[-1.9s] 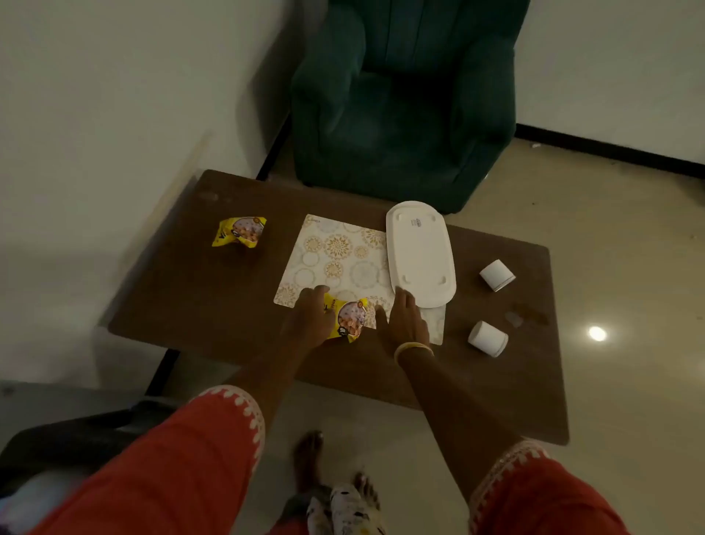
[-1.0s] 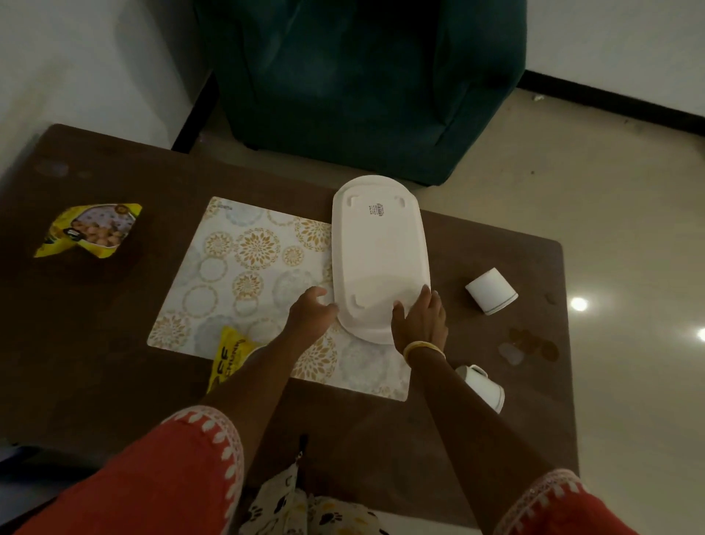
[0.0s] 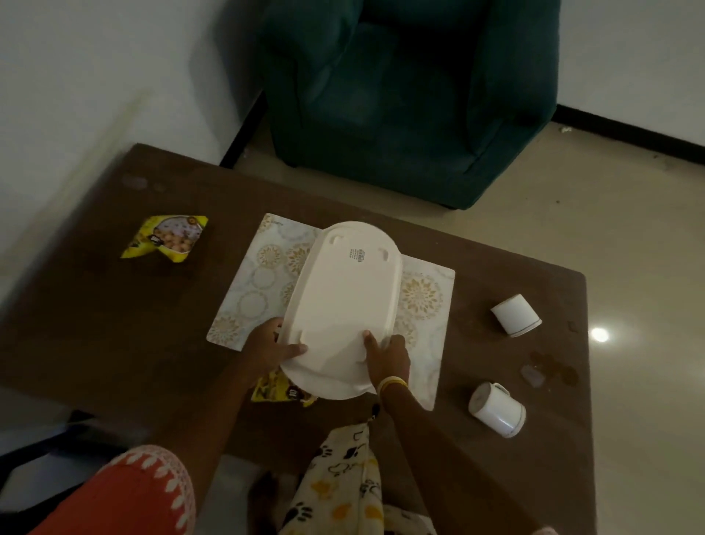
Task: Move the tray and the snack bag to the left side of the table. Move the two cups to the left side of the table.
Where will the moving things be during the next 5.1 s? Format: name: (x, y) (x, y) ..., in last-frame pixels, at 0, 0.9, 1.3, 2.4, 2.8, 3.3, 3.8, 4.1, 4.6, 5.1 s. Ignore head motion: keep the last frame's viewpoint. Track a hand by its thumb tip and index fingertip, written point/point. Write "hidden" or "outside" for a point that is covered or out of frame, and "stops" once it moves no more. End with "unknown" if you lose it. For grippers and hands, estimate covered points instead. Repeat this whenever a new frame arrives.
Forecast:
white plastic tray: (342, 309) (92, 360) (99, 333) stops
yellow snack bag: (166, 237) (166, 237) (166, 237) (67, 299) (65, 293) stops
yellow snack bag: (282, 389) (282, 389) (282, 389) (282, 389) (282, 389) (254, 363) (91, 347) (90, 346) (86, 352) (86, 352)
left hand: (302, 349)/(287, 327) (44, 424)/(49, 413) (69, 418)/(63, 411) (80, 365)/(58, 344) (158, 366)/(164, 363) (247, 373)/(239, 356) (80, 359)/(60, 345) (75, 364)/(64, 334) (290, 399)/(291, 362) (474, 396)/(469, 368)
right hand: (361, 332)/(378, 343) (118, 366)/(157, 351) (112, 337)/(147, 322) (92, 316)/(95, 286) (235, 342)/(258, 310) (262, 356)/(284, 345) (84, 359)/(122, 306) (124, 376)/(153, 313) (377, 422)/(400, 387) (504, 405)/(507, 414)

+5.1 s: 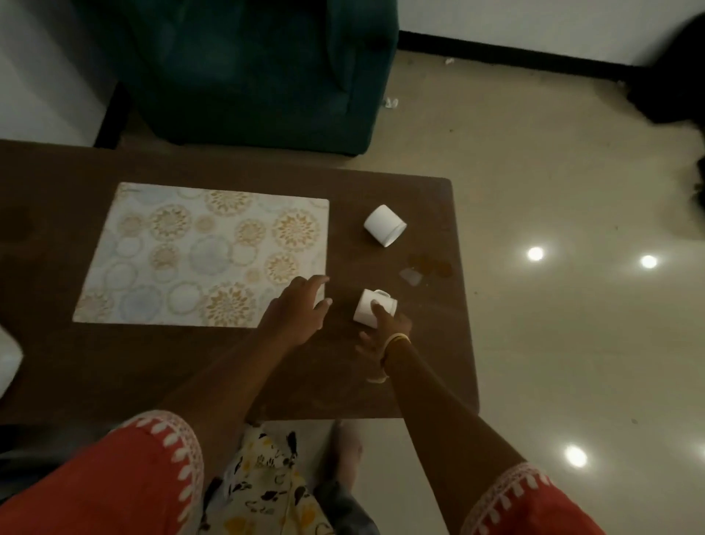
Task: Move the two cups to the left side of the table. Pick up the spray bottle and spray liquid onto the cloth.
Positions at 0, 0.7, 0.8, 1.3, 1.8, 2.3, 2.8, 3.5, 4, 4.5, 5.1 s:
white cup: (374, 308) (409, 283) (410, 279) (276, 264) (57, 315) (6, 285) (2, 290) stops
white cup: (384, 225) (390, 225) (377, 225) (189, 272) (3, 373) (16, 368) (23, 365) outside stops
left hand: (329, 296)/(327, 275) (393, 234)/(380, 200) (384, 225)/(361, 203) (175, 276)/(177, 282) outside (9, 385)/(20, 378) (23, 376)/(20, 372) outside outside outside outside
right hand: (372, 302)/(384, 312) (396, 287)/(402, 296) (396, 285)/(402, 291) (249, 287)/(264, 286) (22, 337)/(52, 336) outside/(7, 305) (10, 310)/(2, 287) outside outside outside outside

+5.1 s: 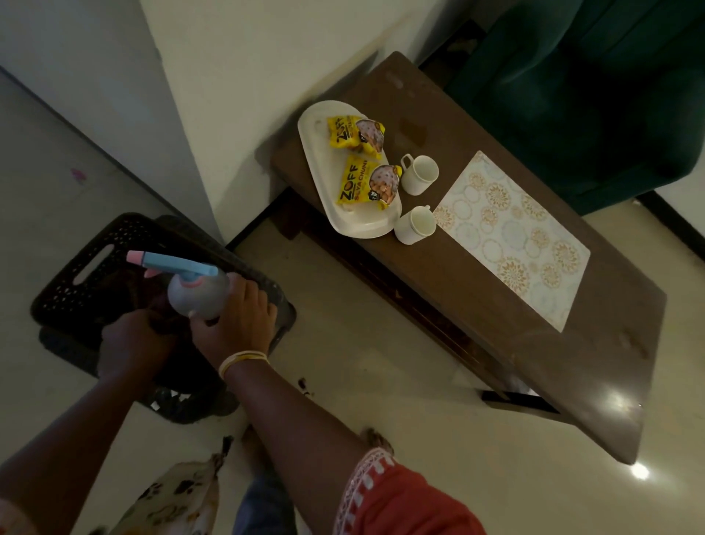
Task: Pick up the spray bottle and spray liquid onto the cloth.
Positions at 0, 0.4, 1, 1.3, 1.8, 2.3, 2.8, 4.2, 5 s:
spray bottle with blue nozzle: (196, 290) (183, 269) (498, 342) (687, 374) outside outside outside (222, 340) (157, 305)
maroon checkered cloth: (152, 309) (160, 322) (434, 255) (591, 256) outside outside outside (116, 383) (75, 393)
left hand: (181, 329)/(165, 326) (166, 297)/(157, 288) (438, 214)/(435, 228) (607, 193)/(578, 216) outside outside outside (95, 323)/(121, 333) (59, 335)/(95, 347)
right hand: (194, 311)/(230, 276) (166, 269)/(189, 269) (543, 278)/(535, 259) outside outside outside outside (153, 330)/(173, 306) (142, 303)/(145, 268)

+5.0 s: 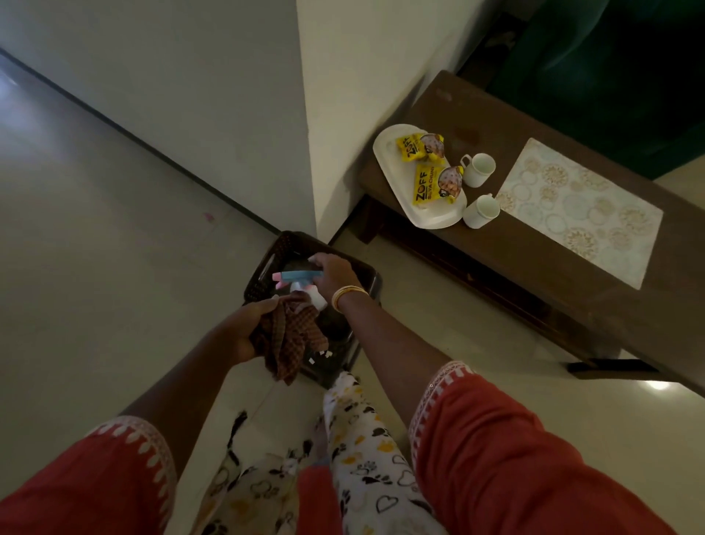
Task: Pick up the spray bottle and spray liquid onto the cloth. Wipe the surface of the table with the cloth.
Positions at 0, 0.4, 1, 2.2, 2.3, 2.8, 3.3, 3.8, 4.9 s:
maroon checkered cloth: (291, 335) (338, 332) (592, 320) (633, 308) (611, 310) (605, 255) (641, 334) (628, 319) (655, 294)
left hand: (280, 301)/(294, 310) (334, 295)/(337, 293) (617, 297)/(620, 271) (644, 274)/(639, 265) (614, 275)/(615, 262) (602, 231)/(600, 219) (596, 268)/(601, 249) (598, 271)/(606, 262) (641, 254)/(643, 241)
right hand: (316, 281)/(311, 261) (366, 287)/(363, 293) (647, 274)/(639, 287) (647, 267)/(641, 258) (617, 277)/(614, 267) (606, 226)/(599, 210) (629, 311)/(614, 288) (629, 294)/(619, 278) (670, 266)/(659, 261)

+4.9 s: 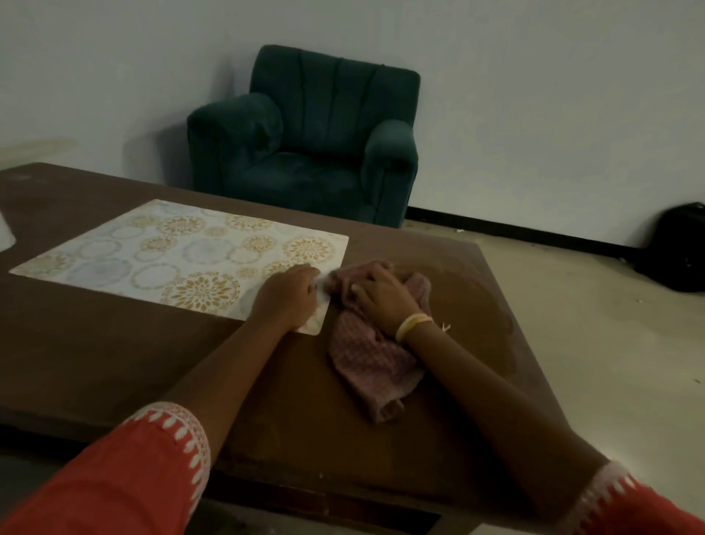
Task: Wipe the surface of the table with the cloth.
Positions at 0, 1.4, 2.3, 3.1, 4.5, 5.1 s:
maroon checkered cloth: (377, 340) (398, 266) (364, 257) (400, 262) (443, 263) (447, 291)
left hand: (313, 282)/(316, 266) (331, 231)/(330, 218) (325, 230)/(326, 220) (326, 231)/(328, 218) (395, 259)/(398, 244) (395, 262)/(398, 247)
right hand: (356, 283)/(355, 287) (393, 228)/(402, 233) (352, 222)/(363, 229) (394, 228)/(405, 234) (470, 240)/(482, 262) (478, 257)/(490, 280)

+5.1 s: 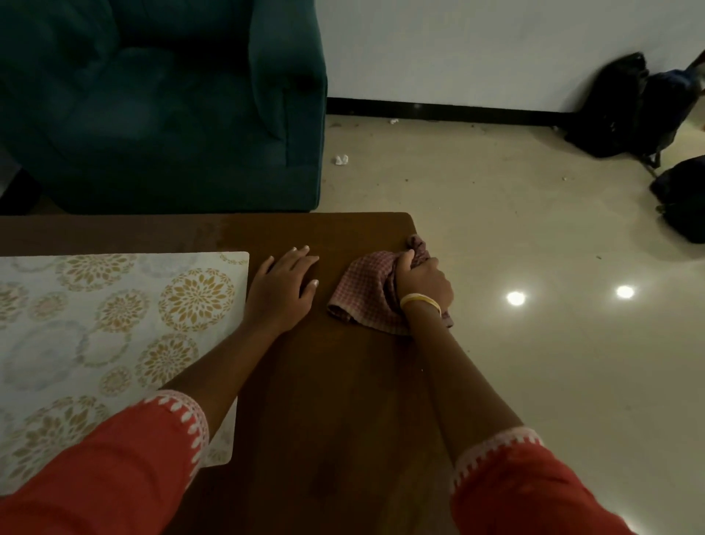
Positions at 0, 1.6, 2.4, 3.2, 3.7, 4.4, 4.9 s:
maroon checkered cloth: (380, 290) (427, 515) outside hidden hidden outside (395, 504)
left hand: (313, 281)/(314, 253) outside/(360, 518) outside/(355, 532) outside/(351, 525) outside/(350, 522) outside/(344, 522) outside
right hand: (410, 248)/(425, 266) (507, 515)/(490, 484) outside unknown

